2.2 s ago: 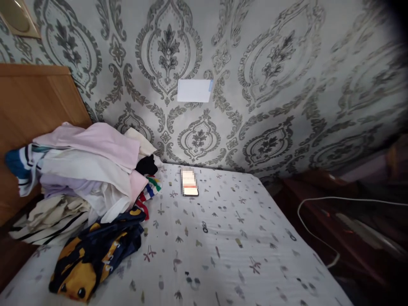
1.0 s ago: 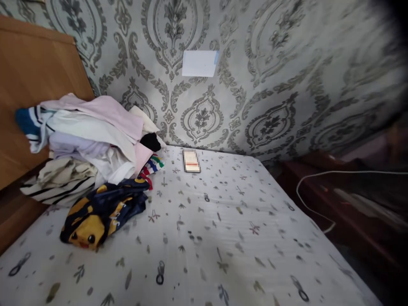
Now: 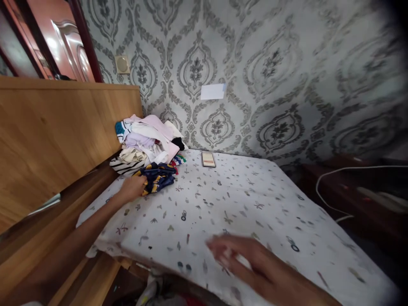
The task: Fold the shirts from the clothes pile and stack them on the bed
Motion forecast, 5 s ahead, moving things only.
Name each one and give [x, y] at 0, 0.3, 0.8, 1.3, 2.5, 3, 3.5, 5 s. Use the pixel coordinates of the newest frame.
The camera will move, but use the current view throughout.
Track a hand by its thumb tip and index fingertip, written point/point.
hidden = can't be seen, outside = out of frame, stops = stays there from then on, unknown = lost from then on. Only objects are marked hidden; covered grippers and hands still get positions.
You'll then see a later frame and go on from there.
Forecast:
navy Pikachu shirt with yellow letters: [155, 178] [175, 183] [207, 144] [210, 241] [204, 215] [369, 156] [220, 232] [266, 209]
left hand: [149, 183]/[148, 183] [166, 132]/[164, 142] [158, 89]/[160, 98] [165, 270]/[160, 280] [156, 188]/[152, 187] [229, 111]/[228, 114] [196, 173]/[196, 169] [171, 117]/[167, 119]

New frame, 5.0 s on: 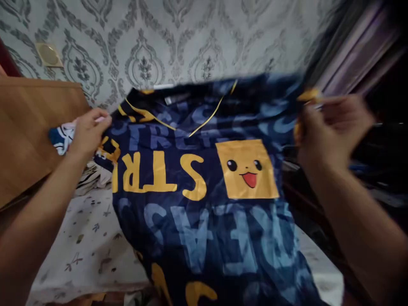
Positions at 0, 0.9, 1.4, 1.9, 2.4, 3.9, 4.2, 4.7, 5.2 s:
navy Pikachu shirt with yellow letters: [204, 196] [185, 219] [183, 213] [181, 209] [181, 209] [190, 208] stops
left hand: [114, 119]/[110, 122] [144, 168]/[141, 172] [150, 165]/[150, 165] [171, 205]/[175, 191] [143, 195]/[147, 190] [167, 163]/[164, 162] [171, 165]/[169, 168] [179, 241]/[180, 215] [204, 171]/[205, 171]
right hand: [302, 108]/[302, 105] [208, 169]/[208, 165] [203, 166]/[202, 163] [206, 188]/[202, 180] [206, 213]/[199, 207] [158, 243]/[173, 249] [176, 263]/[176, 252] [175, 267]/[171, 259] [226, 196]/[228, 201]

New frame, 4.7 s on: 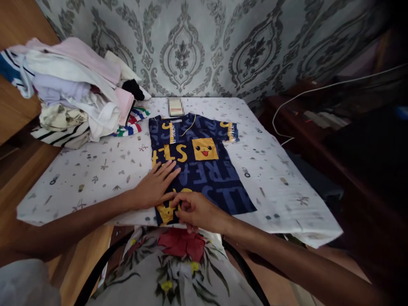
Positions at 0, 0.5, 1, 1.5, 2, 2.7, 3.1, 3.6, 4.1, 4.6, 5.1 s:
navy Pikachu shirt with yellow letters: [193, 167] [193, 167] [200, 172] [185, 171] [183, 172] [183, 170] [183, 170] [180, 166] [181, 170] stops
left hand: [178, 197]/[181, 173] [214, 125]/[215, 126] [231, 123]/[233, 122] [181, 122]/[184, 118] [167, 130]/[175, 133] [195, 120]/[198, 116] [182, 138]/[184, 128] [168, 233]/[174, 222] [167, 218]/[167, 223] [162, 200]/[172, 187] [158, 184]/[163, 168]
right hand: [172, 220]/[170, 213] [237, 155]/[237, 161] [248, 197]/[251, 201] [222, 212]/[208, 207] [217, 222]/[209, 214] [193, 183]/[189, 168] [181, 151]/[181, 140] [215, 223]/[208, 212] [225, 218]/[219, 223] [219, 207]/[207, 193] [218, 192]/[210, 175]

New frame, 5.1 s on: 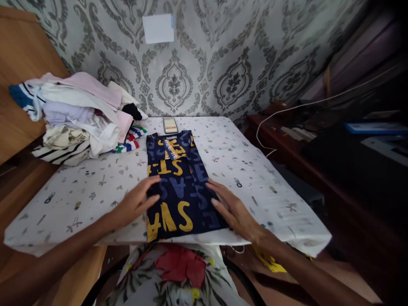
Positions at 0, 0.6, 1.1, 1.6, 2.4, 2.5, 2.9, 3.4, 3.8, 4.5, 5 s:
navy Pikachu shirt with yellow letters: [180, 180] [180, 183] [179, 177] [180, 185] [182, 185] [182, 190] [182, 190] [182, 190] [182, 191] [185, 205] [182, 212]
left hand: [156, 194]/[161, 178] [150, 138]/[149, 135] [152, 200]/[155, 195] [154, 137]/[150, 135] [150, 148]/[146, 146] [150, 161]/[147, 160] [157, 156]/[160, 151] [161, 154]/[161, 146] [156, 160]/[153, 156] [146, 210]/[144, 209] [176, 211]/[175, 185]
right hand: [213, 200]/[204, 184] [193, 138]/[193, 136] [213, 185]/[210, 185] [185, 132]/[189, 131] [201, 147]/[204, 145] [204, 158]/[203, 156] [202, 155]/[191, 152] [188, 155]/[185, 145] [196, 156]/[196, 151] [229, 203]/[228, 204] [194, 208]/[187, 185]

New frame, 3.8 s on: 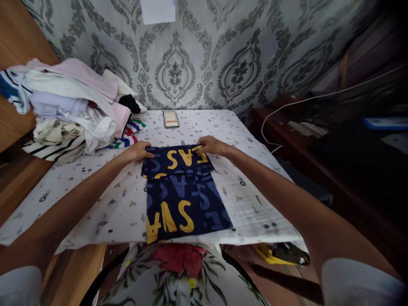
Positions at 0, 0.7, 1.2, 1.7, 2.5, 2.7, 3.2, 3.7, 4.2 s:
navy Pikachu shirt with yellow letters: [182, 189] [186, 206] [182, 214] [182, 214] [185, 215] [199, 194] [227, 140] [223, 119] [220, 117]
left hand: [156, 157]/[152, 152] [144, 213]/[142, 212] [177, 214]/[175, 186] [171, 202]/[170, 180] [159, 193]/[148, 190] [175, 174]/[169, 168] [209, 130]/[204, 125] [205, 113]/[204, 108] [204, 111]/[203, 104]
right hand: [197, 153]/[197, 148] [233, 205]/[233, 207] [196, 210]/[188, 186] [199, 200]/[194, 179] [217, 194]/[221, 190] [225, 176]/[232, 172] [244, 130]/[249, 124] [239, 110]/[240, 103] [233, 104]/[236, 98]

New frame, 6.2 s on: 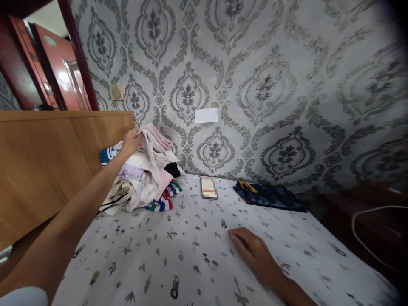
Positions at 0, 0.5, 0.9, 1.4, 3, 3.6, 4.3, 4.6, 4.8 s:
light pink shirt: [152, 139] [138, 169] [145, 195] [139, 207] [193, 248] [195, 269] [197, 259] [194, 243] [194, 242]
white shirt: [145, 172] [145, 172] [145, 172] [145, 172] [145, 172] [136, 187] [138, 182] stops
left hand: [142, 134]/[144, 137] [120, 187]/[129, 186] [126, 212]/[135, 212] [112, 225]/[125, 226] [156, 241]/[158, 232] [110, 226]/[115, 228] [162, 237]/[159, 239] [173, 192]/[175, 192] [173, 193]/[176, 194]
right hand: [232, 234]/[227, 236] [227, 236]/[224, 237] [164, 199]/[163, 194] [155, 197]/[159, 187] [254, 282]/[241, 268] outside [240, 226]/[242, 228] [225, 200]/[230, 205] unknown

